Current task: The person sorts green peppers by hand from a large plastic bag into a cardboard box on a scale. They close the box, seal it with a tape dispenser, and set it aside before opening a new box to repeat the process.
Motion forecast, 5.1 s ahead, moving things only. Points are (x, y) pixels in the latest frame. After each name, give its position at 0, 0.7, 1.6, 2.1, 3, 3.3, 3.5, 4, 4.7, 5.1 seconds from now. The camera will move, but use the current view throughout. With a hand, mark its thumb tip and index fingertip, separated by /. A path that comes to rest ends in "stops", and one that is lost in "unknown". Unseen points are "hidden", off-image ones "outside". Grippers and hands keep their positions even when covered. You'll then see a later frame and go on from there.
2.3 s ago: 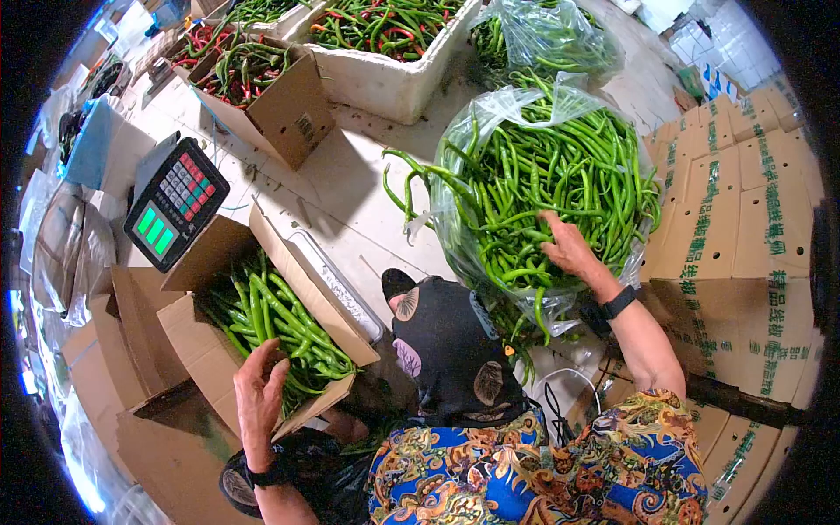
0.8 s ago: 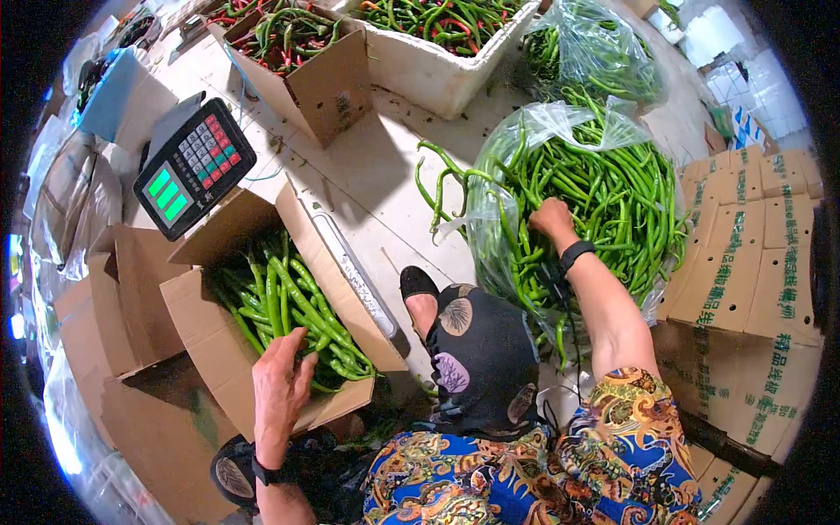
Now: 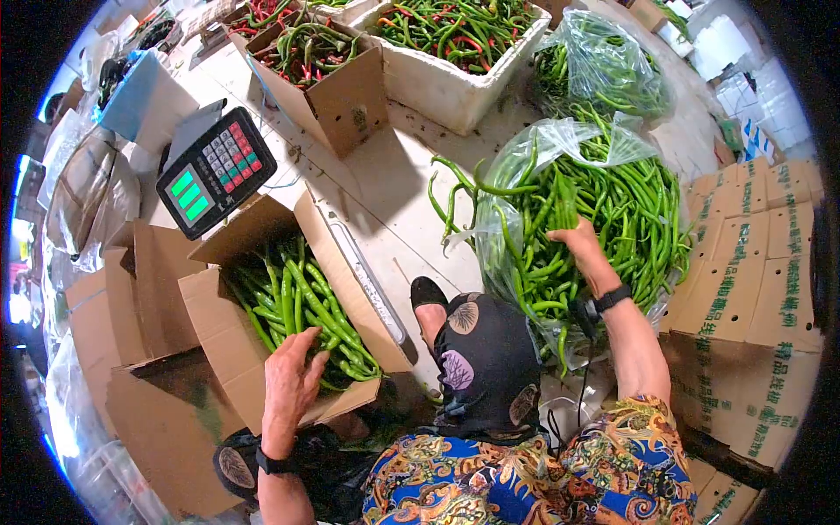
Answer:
bunch of green peppers: (564, 210) (628, 176) (695, 497) outside (361, 367) (351, 330) (328, 346) (327, 323) (354, 294) (355, 290)
pair of thin green peppers: hidden hidden hidden (344, 392) (211, 347) (226, 339) (203, 336) hidden hidden hidden
long green pepper: hidden hidden hidden hidden hidden hidden hidden hidden (238, 345) (256, 333)
left hand: (323, 355)/(316, 331) (326, 379)/(320, 353) (619, 267)/(595, 92) (380, 369)/(347, 256) (161, 320)/(166, 306) (202, 300)/(214, 290) (180, 293)/(193, 281) (228, 315)/(216, 300) (228, 349)/(247, 323) (246, 318)/(257, 298)
right hand: (548, 238)/(547, 221) (631, 151)/(625, 136) (689, 524)/(710, 462) outside (333, 342)/(313, 302) (322, 283)/(309, 283) (302, 292)/(274, 266) (299, 284)/(296, 284) (312, 235)/(304, 233) (313, 231)/(305, 227)

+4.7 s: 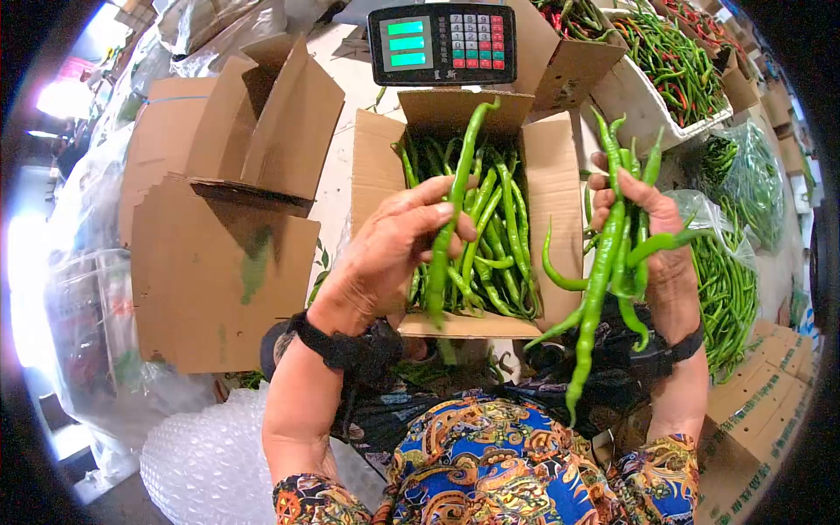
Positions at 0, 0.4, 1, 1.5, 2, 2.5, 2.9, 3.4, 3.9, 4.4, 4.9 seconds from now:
bunch of green peppers: (619, 236) (621, 234) (576, 220) (602, 222) (603, 228) (600, 226) (600, 221) (559, 225) (596, 201) (610, 201) (603, 192)
long light green pepper: (601, 269) (607, 266) (541, 257) (458, 226) (459, 218) (478, 193) hidden hidden hidden hidden hidden
long green pepper: hidden hidden hidden hidden hidden hidden hidden (497, 190) (466, 220) (462, 212) (462, 212)
curved green pepper: hidden hidden hidden hidden hidden hidden hidden (472, 314) (469, 300) (506, 288) (513, 295)
left hand: (449, 207)/(471, 194) (452, 189)/(460, 178) (552, 254)/(553, 241) (469, 201)/(473, 202) (463, 215)/(461, 189) (484, 246)/(488, 196) (496, 223)/(485, 184) (499, 239)/(501, 231) (469, 229)/(468, 205) (487, 303)/(481, 285) (490, 315)/(497, 297)
right hand: (626, 169)/(597, 159) (630, 167)/(597, 154) (575, 167)/(557, 167) (595, 163)/(577, 167) (596, 174)/(578, 169) (588, 179)/(573, 168) (600, 172)/(578, 160) (548, 196)/(533, 179) (587, 158)/(570, 147) (605, 153)/(586, 141) (594, 153)/(580, 143)

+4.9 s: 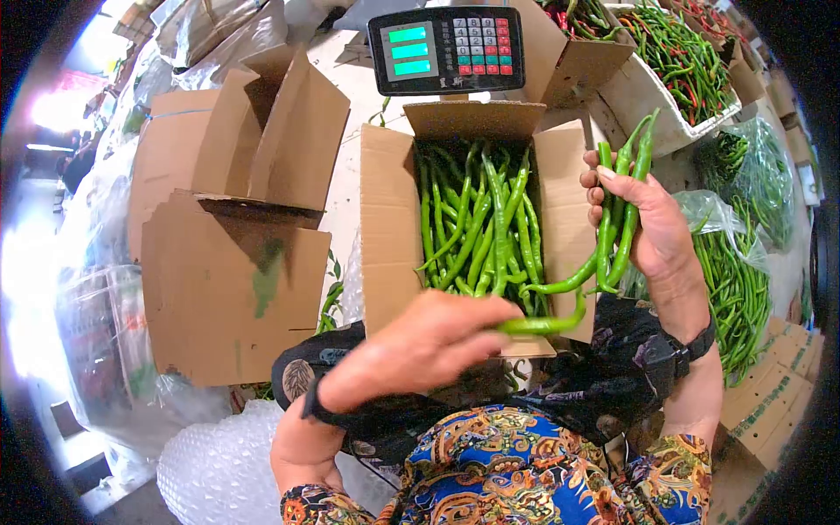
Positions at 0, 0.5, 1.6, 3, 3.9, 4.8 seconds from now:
bunch of green peppers: (617, 210) (639, 193) (558, 227) hidden hidden hidden
curved green pepper: (525, 324) (451, 207) hidden hidden hidden hidden
left hand: (502, 343)/(509, 323) (413, 261)/(429, 252) (460, 246)/(472, 237) (447, 239)/(455, 223) (496, 242)/(494, 226) (527, 253)/(521, 240)
right hand: (609, 171)/(594, 158) (636, 148)/(625, 137) (524, 207)/(516, 196) (693, 164)/(673, 139) (701, 276)/(709, 267) (693, 254)/(702, 243)

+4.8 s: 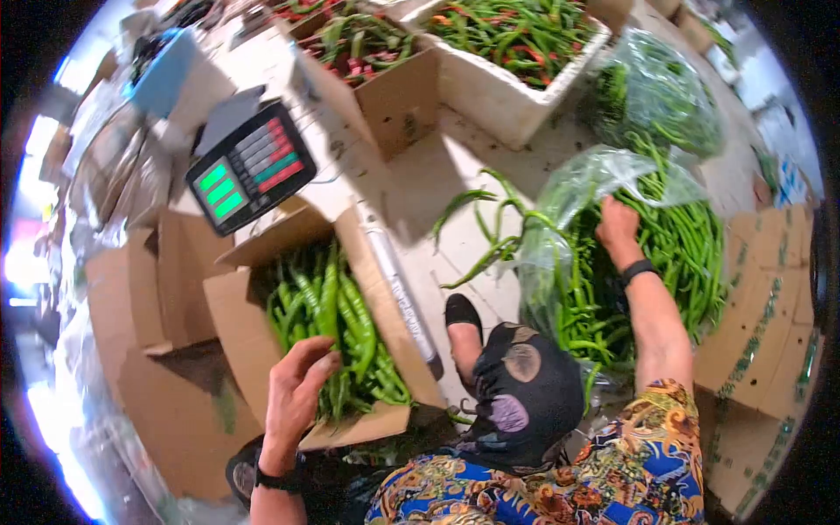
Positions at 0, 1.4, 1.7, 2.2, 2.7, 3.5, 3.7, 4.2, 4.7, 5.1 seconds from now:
bunch of green peppers: hidden (717, 331) (686, 445) (509, 463) (357, 392) (363, 336) (342, 346) (362, 327) (352, 339) (348, 324)
curved light green pepper: hidden hidden (664, 379) (255, 378) (274, 349) hidden hidden hidden hidden hidden
broken green pepper: hidden hidden hidden hidden hidden (206, 302) (283, 308) (263, 338) (236, 351) (253, 392)
slender green pepper: hidden hidden hidden hidden hidden hidden hidden (292, 336) (266, 349) (291, 398)
left hand: (329, 360)/(331, 343) (358, 429)/(367, 400) (436, 473)/(472, 425) (252, 393)/(268, 354) (279, 382)/(268, 357) (221, 312)/(231, 306) (297, 318)/(291, 318) (288, 353)/(291, 337) (260, 358)/(272, 341) (279, 411)/(300, 394)
right hand: (603, 223)/(607, 208) (711, 330)/(705, 304) (655, 494)/(636, 433) (504, 490)/(464, 432) (336, 393)/(330, 373) (343, 328)/(340, 320) (320, 341)/(318, 329) (341, 320)/(339, 303) (332, 330)/(326, 323) (321, 323)/(328, 293)

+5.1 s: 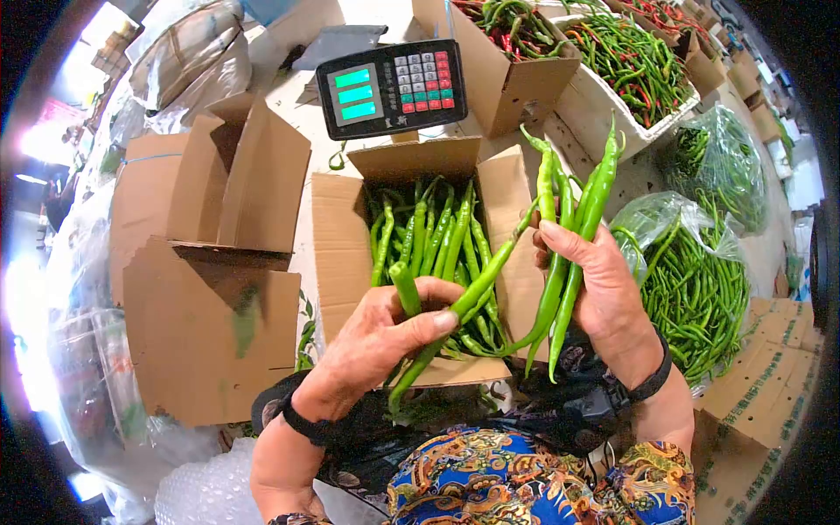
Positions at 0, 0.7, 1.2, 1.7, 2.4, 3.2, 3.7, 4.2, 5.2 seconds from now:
bunch of green peppers: (567, 236) (563, 244) (560, 250) (571, 255) (567, 267) (514, 308) (505, 312) (495, 299) (503, 279)
broken green pepper: (407, 291) (212, 306) hidden hidden hidden hidden hidden hidden hidden
slender green pepper: (463, 304) (247, 300) hidden hidden hidden hidden hidden hidden hidden
thin wavy green pepper: hidden hidden hidden (406, 339) (408, 338) (392, 383) (335, 419) (403, 290) hidden
hooked green pepper: hidden (376, 270) (376, 270) (376, 270) (376, 270) (376, 270) (376, 270) (376, 270) (390, 284)
thick light green pepper: hidden (536, 198) (535, 204) (547, 210) (537, 223) (474, 274) (464, 271) (461, 276) (481, 254)
left hand: (456, 314)/(462, 305) (243, 310)/(253, 297) (277, 319)/(267, 293) (390, 369)/(393, 354) (408, 357)/(391, 353) (385, 444)/(369, 440) outside/(286, 519) (403, 358)/(390, 337) (379, 294)/(395, 278)
right hand: (550, 227)/(543, 207) (547, 227)/(537, 215) (547, 226)/(533, 222) (565, 230)/(547, 221) (550, 252)/(536, 234) (496, 301)/(487, 289) (483, 297)/(476, 289) (476, 301)/(469, 283) (488, 278)/(474, 252)

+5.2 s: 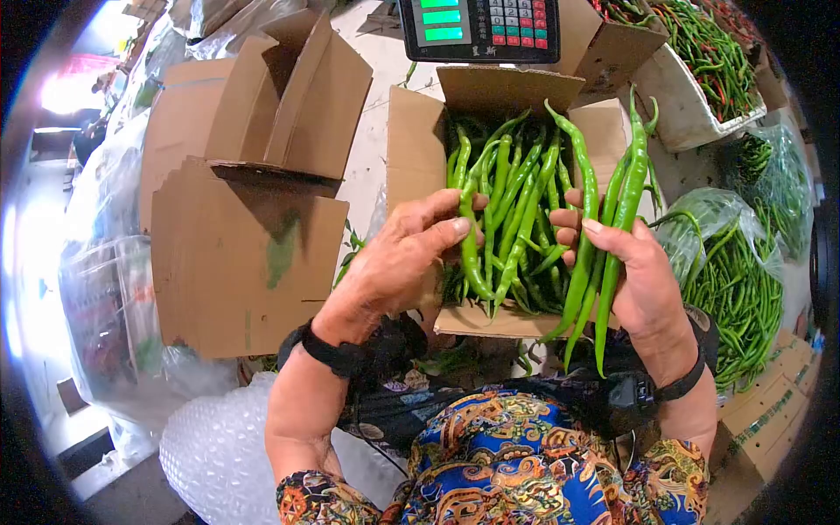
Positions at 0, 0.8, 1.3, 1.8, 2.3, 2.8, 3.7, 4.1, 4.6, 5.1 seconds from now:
bunch of green peppers: (604, 230) (610, 229) (592, 227) (556, 222) (543, 215) hidden hidden hidden hidden hidden
thick light green pepper: (589, 197) (504, 201) (505, 176) hidden hidden hidden hidden hidden hidden hidden
long green pepper: hidden hidden (567, 266) (482, 209) (498, 205) hidden hidden hidden hidden hidden
small handful of green peppers: hidden hidden hidden hidden hidden hidden hidden (708, 323) (709, 295) (682, 287)
left hand: (466, 222)/(481, 208) (508, 260)/(505, 252) (550, 251)/(531, 237) (490, 230)/(481, 229) (502, 233)/(484, 216) (496, 229)/(486, 194) (524, 260)/(522, 238) (525, 288)/(523, 264) (533, 309)/(533, 285) (534, 319)/(535, 295)
right hand: (592, 224)/(574, 195) (588, 212)/(573, 192) (572, 208)/(557, 191) (545, 224)/(541, 202) (547, 224)/(563, 203) (557, 236)/(566, 218) (685, 351)/(693, 326) (713, 338)/(719, 324) (705, 312)/(711, 309) (675, 314)/(681, 300)

